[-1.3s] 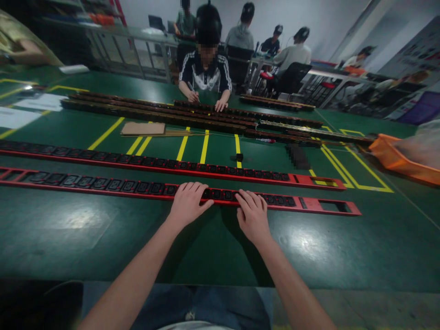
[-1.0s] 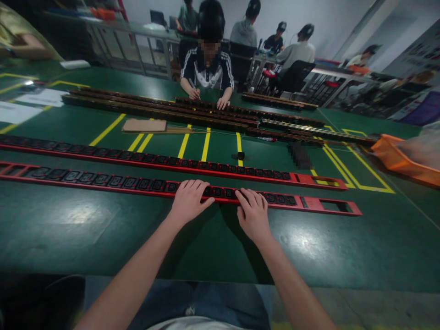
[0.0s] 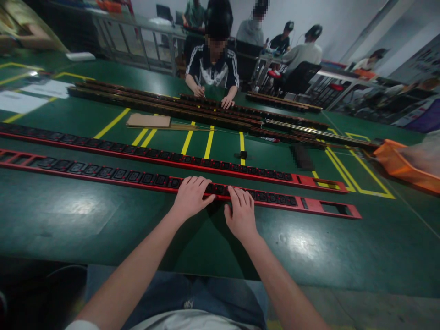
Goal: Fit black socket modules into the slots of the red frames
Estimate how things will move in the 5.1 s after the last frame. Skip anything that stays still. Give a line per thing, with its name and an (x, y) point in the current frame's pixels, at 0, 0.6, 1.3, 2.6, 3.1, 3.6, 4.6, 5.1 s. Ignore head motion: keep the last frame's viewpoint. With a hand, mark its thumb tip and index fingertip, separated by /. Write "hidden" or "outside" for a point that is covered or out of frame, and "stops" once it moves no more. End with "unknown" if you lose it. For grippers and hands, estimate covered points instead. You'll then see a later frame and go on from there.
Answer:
long red frame partly filled with black sockets: (172, 183) (172, 183) (184, 183) (180, 181) (181, 180) (182, 180) stops
left hand: (214, 194)/(211, 183) (212, 195)/(211, 183) (211, 193)/(211, 182) (192, 189)/(187, 175) stops
right hand: (228, 204)/(228, 187) (228, 205)/(225, 189) (238, 200)/(236, 188) (238, 199)/(239, 183) (233, 196)/(233, 185) (233, 188)/(232, 186) (229, 192)/(223, 184) (228, 192)/(226, 186)

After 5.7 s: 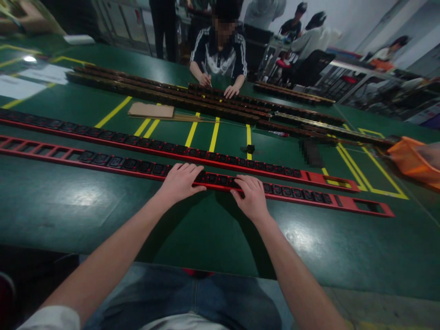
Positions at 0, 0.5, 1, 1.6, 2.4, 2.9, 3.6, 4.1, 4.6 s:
left hand: (206, 187)/(203, 169) (187, 184)/(180, 169) (196, 183)/(189, 169) (196, 183)/(190, 169) (196, 183)/(190, 169) (196, 183)/(190, 169) (197, 183)/(192, 167) (206, 178)/(207, 172) (208, 180)/(206, 172)
right hand: (233, 189)/(232, 180) (233, 189)/(229, 181) (236, 189)/(235, 180) (228, 192)/(225, 177) (223, 184)/(223, 180) (219, 188)/(216, 174) (217, 191)/(211, 177) (218, 188)/(211, 177) (218, 189)/(214, 174)

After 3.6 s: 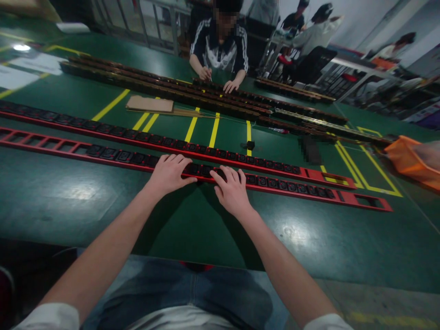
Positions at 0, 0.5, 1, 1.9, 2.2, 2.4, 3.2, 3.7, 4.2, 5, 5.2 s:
long red frame partly filled with black sockets: (201, 171) (200, 173) (201, 173) (210, 172) (224, 171) (223, 170) (215, 169) stops
left hand: (197, 178)/(192, 163) (207, 174)/(208, 167) (208, 175)/(206, 168) (183, 175)/(185, 162) (200, 176)/(199, 160) (203, 176)/(202, 159) (204, 175)/(202, 160) (204, 175)/(203, 160) (203, 175)/(203, 159) (201, 174)/(203, 160) (199, 174)/(203, 160)
right hand: (217, 186)/(211, 172) (218, 184)/(211, 172) (219, 185)/(214, 169) (222, 183)/(218, 171) (228, 179)/(223, 172) (231, 178)/(227, 170) (229, 179)/(225, 173) (226, 181)/(220, 172) (222, 183)/(217, 170) (217, 179)/(215, 172) (215, 175)/(213, 172)

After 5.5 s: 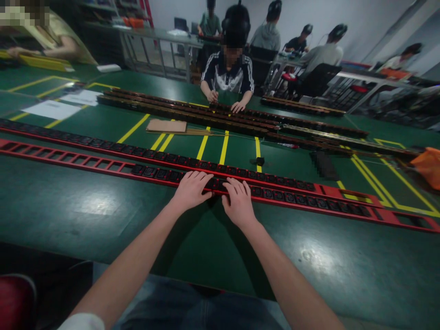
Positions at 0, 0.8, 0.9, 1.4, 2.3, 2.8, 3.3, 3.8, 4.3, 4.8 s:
left hand: (212, 191)/(213, 177) (207, 190)/(211, 176) (204, 189)/(206, 176) (199, 188)/(200, 175) (203, 181)/(200, 177) (185, 177)/(186, 174) (190, 178)/(187, 174) (177, 176)/(179, 171) (177, 175)/(175, 171) (167, 171)/(171, 169)

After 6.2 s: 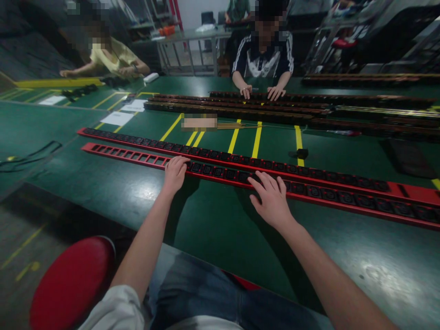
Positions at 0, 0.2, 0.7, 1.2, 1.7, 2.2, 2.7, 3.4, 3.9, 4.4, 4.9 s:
left hand: (184, 164)/(191, 161) (188, 164)/(191, 161) (175, 167)/(181, 159) (172, 166)/(179, 160) (175, 162)/(175, 159) (173, 165)/(178, 159) (172, 165)/(178, 158) (187, 166)/(194, 163) (198, 172)/(202, 164) (205, 177)/(209, 165) (207, 178)/(211, 166)

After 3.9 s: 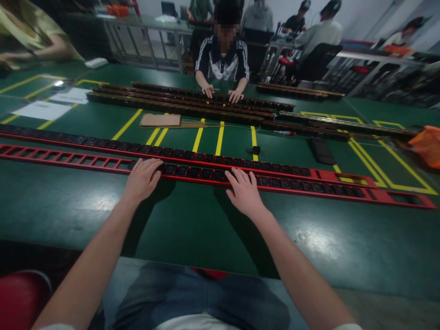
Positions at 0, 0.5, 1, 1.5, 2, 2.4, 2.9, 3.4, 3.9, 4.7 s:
long red frame partly filled with black sockets: (226, 178) (226, 178) (226, 178) (226, 178) (226, 178) (226, 178) (223, 178) (221, 196) (213, 214) (210, 215)
left hand: (160, 171)/(165, 163) (169, 176)/(172, 163) (171, 177)/(175, 165) (174, 179)/(179, 165) (173, 178)/(178, 165) (176, 179)/(177, 163) (178, 180)/(178, 166) (166, 194)/(168, 182) (147, 212)/(150, 200) (180, 162)/(181, 141)
right hand: (229, 188)/(226, 172) (255, 200)/(256, 181) (253, 199)/(254, 181) (260, 200)/(263, 183) (278, 197)/(283, 181) (298, 193)/(299, 180) (296, 194)/(292, 180) (300, 215)/(295, 201) (299, 232)/(292, 216) (300, 177)/(302, 162)

